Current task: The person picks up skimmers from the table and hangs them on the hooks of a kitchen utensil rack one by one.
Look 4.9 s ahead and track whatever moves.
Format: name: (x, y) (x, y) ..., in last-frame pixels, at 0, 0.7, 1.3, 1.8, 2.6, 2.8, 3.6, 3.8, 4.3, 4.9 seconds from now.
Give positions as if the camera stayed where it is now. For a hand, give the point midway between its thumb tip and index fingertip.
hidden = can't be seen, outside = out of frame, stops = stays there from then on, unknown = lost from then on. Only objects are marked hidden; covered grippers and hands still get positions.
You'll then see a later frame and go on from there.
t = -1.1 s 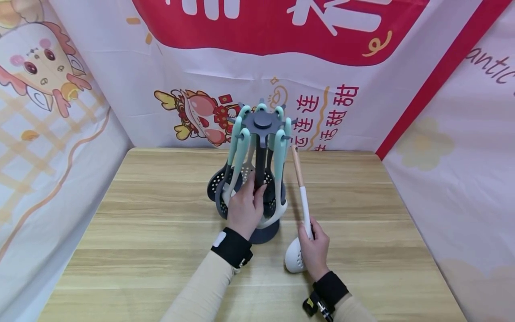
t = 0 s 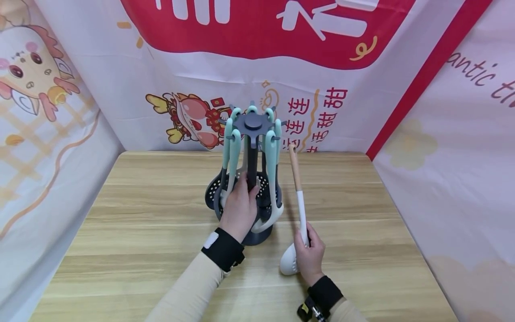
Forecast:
white skimmer with wooden handle: (302, 208) (301, 209) (303, 209) (305, 209) (307, 208) (308, 207) (310, 203) (310, 202) (299, 206) (288, 208)
left hand: (251, 179) (247, 169) (251, 177) (254, 176) stops
right hand: (296, 226) (296, 227) (297, 228) (298, 228) (299, 230) (299, 229) (298, 229) (297, 231) (288, 236) (279, 238)

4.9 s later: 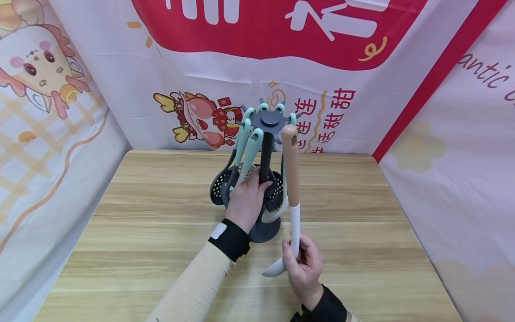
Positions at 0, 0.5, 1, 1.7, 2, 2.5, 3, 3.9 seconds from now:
white skimmer with wooden handle: (295, 208) (290, 207) (287, 206) (283, 203) (280, 201) (280, 197) (278, 194) (276, 191)
right hand: (285, 238) (281, 237) (278, 237) (270, 233) (265, 232) (264, 228) (268, 220) (265, 215)

